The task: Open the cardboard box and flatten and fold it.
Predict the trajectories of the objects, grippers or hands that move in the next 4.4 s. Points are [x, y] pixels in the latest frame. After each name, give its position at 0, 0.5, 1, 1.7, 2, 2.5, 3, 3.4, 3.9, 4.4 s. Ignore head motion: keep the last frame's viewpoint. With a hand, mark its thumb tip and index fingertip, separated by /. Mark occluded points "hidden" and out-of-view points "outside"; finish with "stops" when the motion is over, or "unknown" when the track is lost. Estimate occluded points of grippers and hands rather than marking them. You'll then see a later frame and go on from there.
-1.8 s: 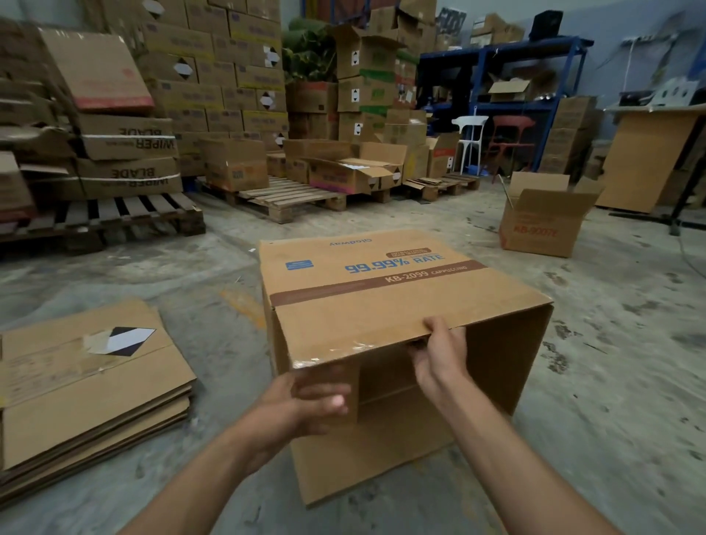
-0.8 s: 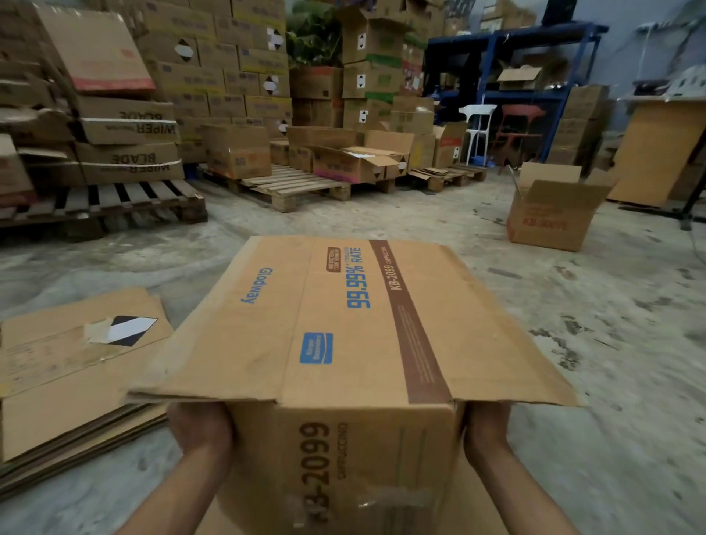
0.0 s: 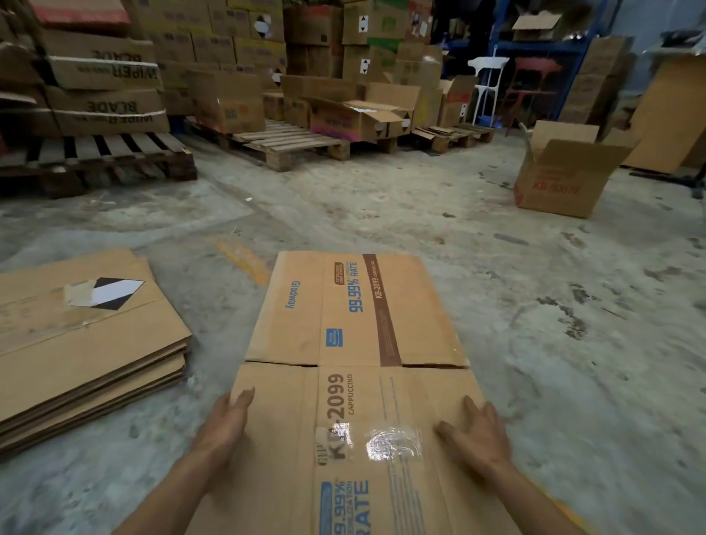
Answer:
cardboard box with brown stripe (KB-2099): [355, 381] [438, 385] [421, 386] [414, 415] [414, 446] [406, 454] [401, 452] [389, 441] [397, 442] [405, 454]
left hand: [251, 386]/[236, 395] [304, 403]/[355, 451] [305, 369]/[301, 386] [337, 455]/[329, 501] [393, 466]/[373, 441] [399, 458]/[385, 414] [362, 400]/[354, 368] [309, 394]/[303, 366] [312, 379]/[304, 352] [358, 456]/[349, 419]
right hand: [434, 423]/[467, 399] [352, 502]/[367, 397] [490, 525]/[449, 465] [420, 527]/[427, 447] outside/[436, 515] [462, 470]/[473, 425] [431, 402]/[441, 371] [396, 403]/[405, 371] [429, 369]/[450, 349] [458, 497]/[474, 442]

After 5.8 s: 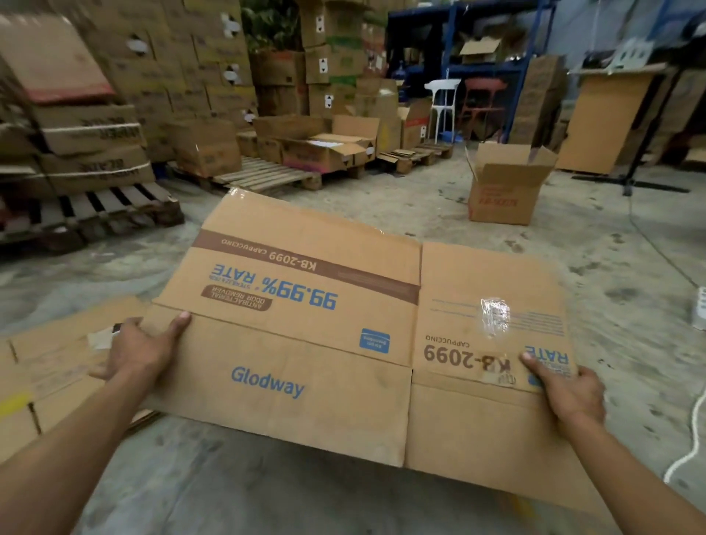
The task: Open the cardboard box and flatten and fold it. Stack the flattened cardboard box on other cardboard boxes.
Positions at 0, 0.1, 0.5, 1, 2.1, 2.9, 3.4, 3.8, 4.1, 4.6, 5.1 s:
cardboard box with brown stripe (KB-2099): [370, 331] [342, 316] [184, 279] outside outside [15, 398] stops
taped cardboard box with grey stripe (KB-2041): hidden hidden outside outside outside outside outside [90, 399] [168, 309] [287, 339] [303, 367]
left hand: [188, 309]/[151, 324] [148, 298]/[106, 315] outside outside outside outside outside outside [23, 237]/outside [165, 326]/[149, 335] [195, 420]/[166, 381]
right hand: [524, 350]/[547, 373] [498, 325]/[524, 346] [336, 267]/[376, 258] [167, 284]/[188, 274] [58, 451]/[19, 428] outside [128, 414]/[140, 417] [233, 286]/[234, 291] [286, 215]/[299, 201] [391, 339]/[400, 316] [429, 394]/[425, 380]

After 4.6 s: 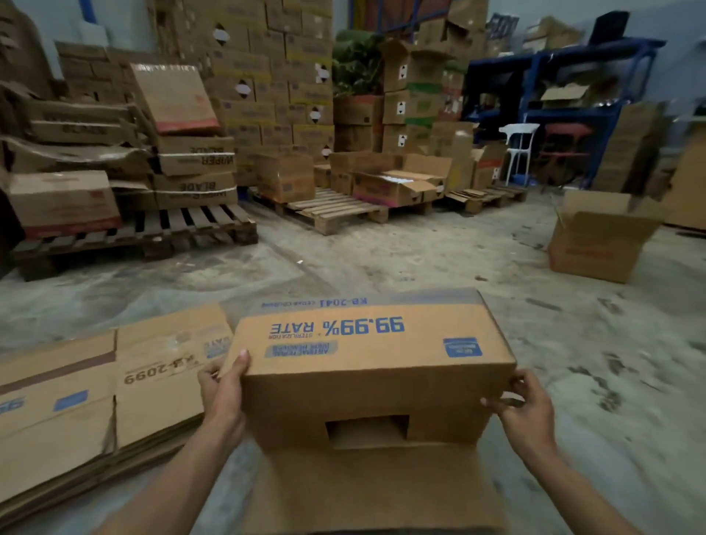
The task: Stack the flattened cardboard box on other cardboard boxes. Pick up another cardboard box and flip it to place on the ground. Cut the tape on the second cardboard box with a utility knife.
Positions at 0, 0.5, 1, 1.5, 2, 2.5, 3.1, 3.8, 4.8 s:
taped cardboard box with grey stripe (KB-2041): [370, 386] [382, 424] [396, 446] [394, 450] [396, 462] [430, 462] [409, 430] [402, 432] [399, 437]
white utility knife: hidden hidden outside outside [365, 521] [394, 490] [415, 462] [442, 534] outside
left hand: [247, 350]/[231, 357] [264, 462]/[240, 410] [279, 463]/[265, 475] [289, 468]/[271, 427] [300, 497]/[292, 454] [322, 398]/[325, 385] [354, 452]/[328, 439] [394, 506]/[354, 473] [404, 516]/[355, 486]
right hand: [482, 404]/[499, 379] [529, 484]/[526, 465] [488, 527]/outside outside [374, 532]/[375, 527] [398, 495]/[397, 502] [420, 469]/[420, 469] outside outside

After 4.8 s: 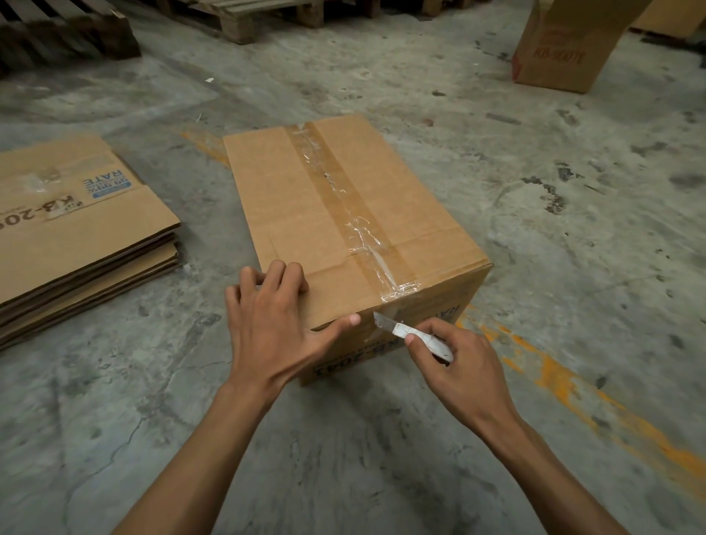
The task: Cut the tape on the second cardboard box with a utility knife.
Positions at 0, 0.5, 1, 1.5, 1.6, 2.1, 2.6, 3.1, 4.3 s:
white utility knife: [415, 336] [412, 333] [403, 336] [405, 335] [405, 335] [404, 332] [394, 320] [417, 315] [455, 317]
left hand: [360, 315]/[301, 297] [360, 312]/[302, 297] [359, 308]/[303, 296] [357, 307]/[304, 297] [358, 308]/[305, 297] [357, 306]/[304, 297] [357, 307]/[304, 296] [356, 307]/[324, 277] [386, 285]/[334, 277]
right hand: [410, 334]/[412, 348] [405, 332]/[410, 346] [399, 334]/[407, 351] [399, 333]/[404, 346] [399, 333]/[405, 347] [398, 330]/[404, 345] [386, 314]/[396, 328] [414, 308]/[425, 332] [459, 311]/[437, 337]

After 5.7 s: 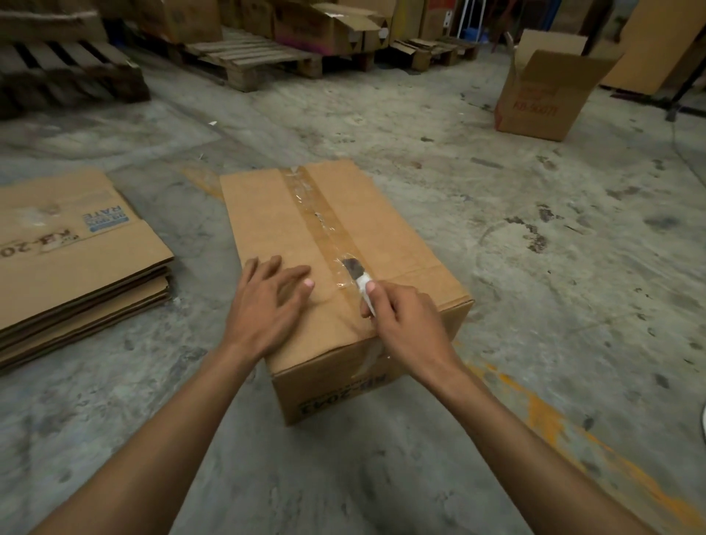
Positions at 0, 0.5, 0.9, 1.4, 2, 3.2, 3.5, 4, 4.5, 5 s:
taped cardboard box with grey stripe (KB-2041): [336, 270] [353, 277] [362, 275] [377, 267] [352, 268] [300, 255] stops
white utility knife: [363, 285] [417, 260] [352, 285] [364, 285] [363, 287] [356, 351] [362, 350] [360, 340] [370, 334] [396, 332]
left hand: [312, 281]/[307, 265] [365, 315]/[374, 293] [269, 251]/[248, 237] [292, 318]/[263, 279] [254, 278]/[245, 262] [307, 340]/[268, 319] [306, 340]/[266, 320] [305, 341]/[267, 322] stops
right hand: [366, 282]/[362, 319] [428, 253]/[425, 285] [364, 282]/[359, 314] [378, 285]/[374, 304] [364, 289]/[354, 320] [350, 354]/[349, 344] [351, 352]/[351, 341] [352, 336]/[357, 336] [360, 331]/[366, 335] [406, 331]/[387, 354]

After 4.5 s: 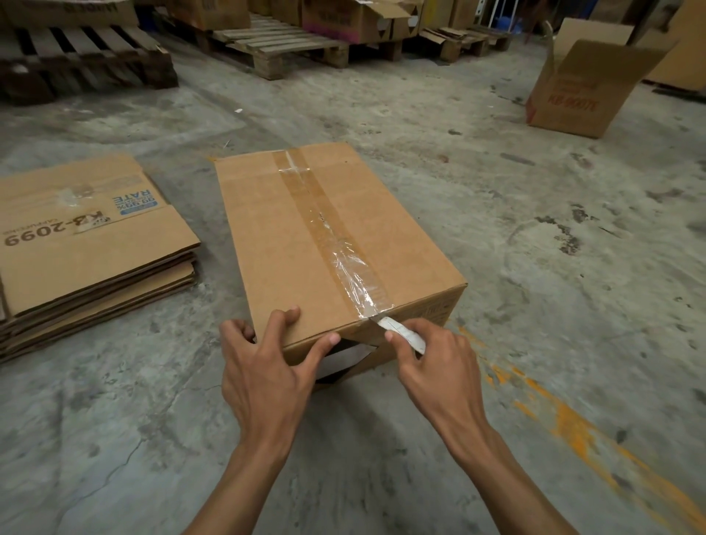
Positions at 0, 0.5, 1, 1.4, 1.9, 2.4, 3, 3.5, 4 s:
taped cardboard box with grey stripe (KB-2041): [331, 247] [333, 248] [333, 248] [331, 249] [332, 250] [346, 292] [341, 295] [325, 282] [324, 278]
white utility knife: [399, 331] [426, 331] [418, 329] [382, 333] [400, 323] [358, 241] [298, 207] [278, 190] [269, 189]
left hand: [336, 336]/[295, 314] [338, 333]/[298, 317] [340, 334]/[298, 320] [320, 321]/[300, 315] [320, 290]/[309, 281] [337, 301]/[337, 285] [274, 218]/[257, 207] [269, 209]/[258, 191] [260, 207]/[256, 189]
right hand: [389, 327]/[395, 331] [438, 330]/[416, 353] [426, 324]/[406, 346] [385, 320]/[372, 346] [405, 322]/[407, 360] [365, 246]/[366, 266] [305, 209]/[308, 217] [286, 190]/[292, 198] [271, 198]/[280, 190]

